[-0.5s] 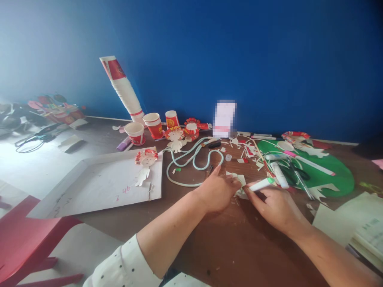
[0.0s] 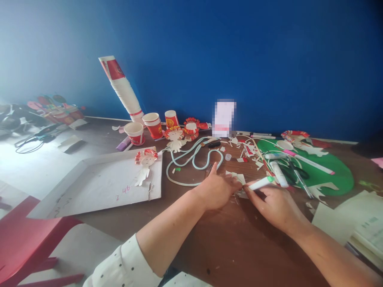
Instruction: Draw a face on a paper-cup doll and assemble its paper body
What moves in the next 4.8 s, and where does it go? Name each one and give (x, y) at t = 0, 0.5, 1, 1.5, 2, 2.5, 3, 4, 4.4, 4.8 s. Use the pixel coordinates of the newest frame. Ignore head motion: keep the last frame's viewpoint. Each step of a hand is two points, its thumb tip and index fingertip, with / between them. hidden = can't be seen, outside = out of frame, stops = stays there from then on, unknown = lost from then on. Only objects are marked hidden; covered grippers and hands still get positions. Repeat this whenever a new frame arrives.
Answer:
right hand: (246, 187)/(245, 189) (247, 188)/(245, 191) (246, 188)/(243, 191) (245, 189)/(243, 194) (246, 190)/(241, 192) (246, 189)/(244, 195) (246, 190)/(244, 197) (247, 192)/(248, 201) (248, 192)/(243, 196) (247, 191)/(242, 193)

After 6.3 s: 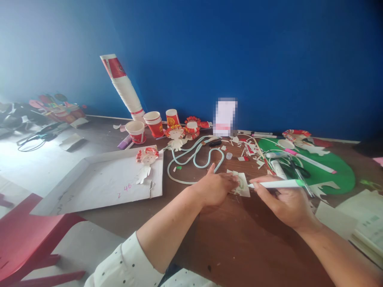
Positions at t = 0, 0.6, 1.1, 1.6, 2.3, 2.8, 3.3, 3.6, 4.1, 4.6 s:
white marker with green end: (278, 184) (280, 195) (275, 207) (275, 207) (276, 208) (276, 209) (276, 208) (277, 197) (264, 190) (259, 191)
right hand: (256, 185)/(251, 184) (257, 192)/(250, 185) (258, 204)/(243, 200) (258, 204)/(243, 199) (259, 204)/(244, 197) (259, 207)/(241, 197) (259, 206)/(242, 198) (256, 196)/(245, 189) (247, 190)/(243, 189) (244, 190)/(242, 190)

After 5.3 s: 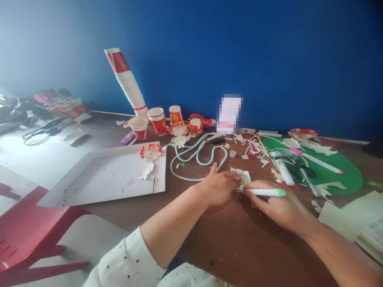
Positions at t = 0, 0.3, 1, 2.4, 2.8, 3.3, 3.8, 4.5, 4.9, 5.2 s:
white marker with green end: (264, 192) (265, 192) (265, 192) (267, 194) (262, 195) (261, 195) (259, 194) (264, 187) (257, 188) (255, 187)
right hand: (248, 191)/(245, 192) (249, 192)/(246, 193) (248, 191)/(246, 193) (248, 193)/(245, 192) (245, 194)/(242, 191) (244, 193)/(241, 190) (244, 191)/(240, 188) (254, 180)/(246, 167) stops

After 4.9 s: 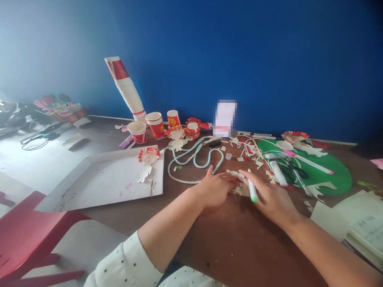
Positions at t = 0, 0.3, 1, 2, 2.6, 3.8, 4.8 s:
white marker with green end: (252, 190) (249, 189) (249, 186) (261, 187) (253, 187) stops
left hand: (224, 191)/(241, 184) (227, 188)/(241, 180) (238, 221)/(236, 194) (241, 221)/(237, 200) (242, 217)/(236, 206) (243, 219)/(237, 206) (242, 220)/(237, 212)
right hand: (249, 185)/(241, 171) (249, 184)/(242, 172) (252, 185)/(241, 171) (244, 185)/(237, 180) (239, 188)/(237, 190) (240, 188)/(238, 187) (239, 188)/(237, 187)

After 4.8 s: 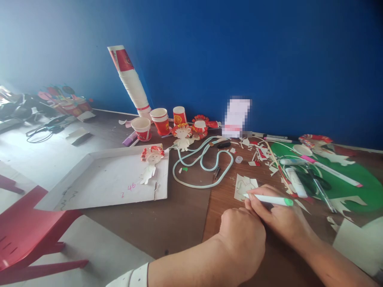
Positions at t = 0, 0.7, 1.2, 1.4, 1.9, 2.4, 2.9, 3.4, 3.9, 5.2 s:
left hand: (254, 232)/(248, 222) (253, 233)/(248, 229) (253, 236)/(247, 230) (253, 237)/(247, 231) (252, 238)/(247, 227) (252, 232)/(247, 214) (244, 222)/(242, 196) (241, 218)/(239, 194) (242, 220)/(241, 201) (245, 224)/(241, 198)
right hand: (252, 197)/(249, 195) (249, 196)/(245, 194) (247, 194)/(243, 193) (247, 194)/(242, 192) (248, 194)/(243, 190) (254, 195)/(249, 186) (254, 196)/(249, 186) (254, 197)/(249, 188) stops

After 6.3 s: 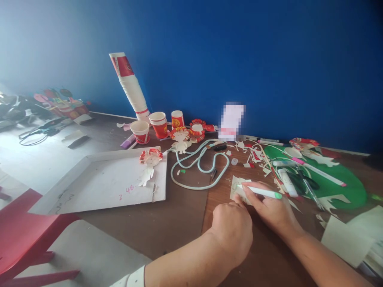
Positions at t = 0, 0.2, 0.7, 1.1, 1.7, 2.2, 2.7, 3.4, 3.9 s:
left hand: (239, 221)/(237, 197) (241, 223)/(237, 198) (237, 221)/(237, 197) (241, 223)/(237, 198) (241, 225)/(238, 206) (243, 222)/(237, 204) (242, 223)/(238, 202) (242, 223)/(237, 204) (242, 224)/(237, 208)

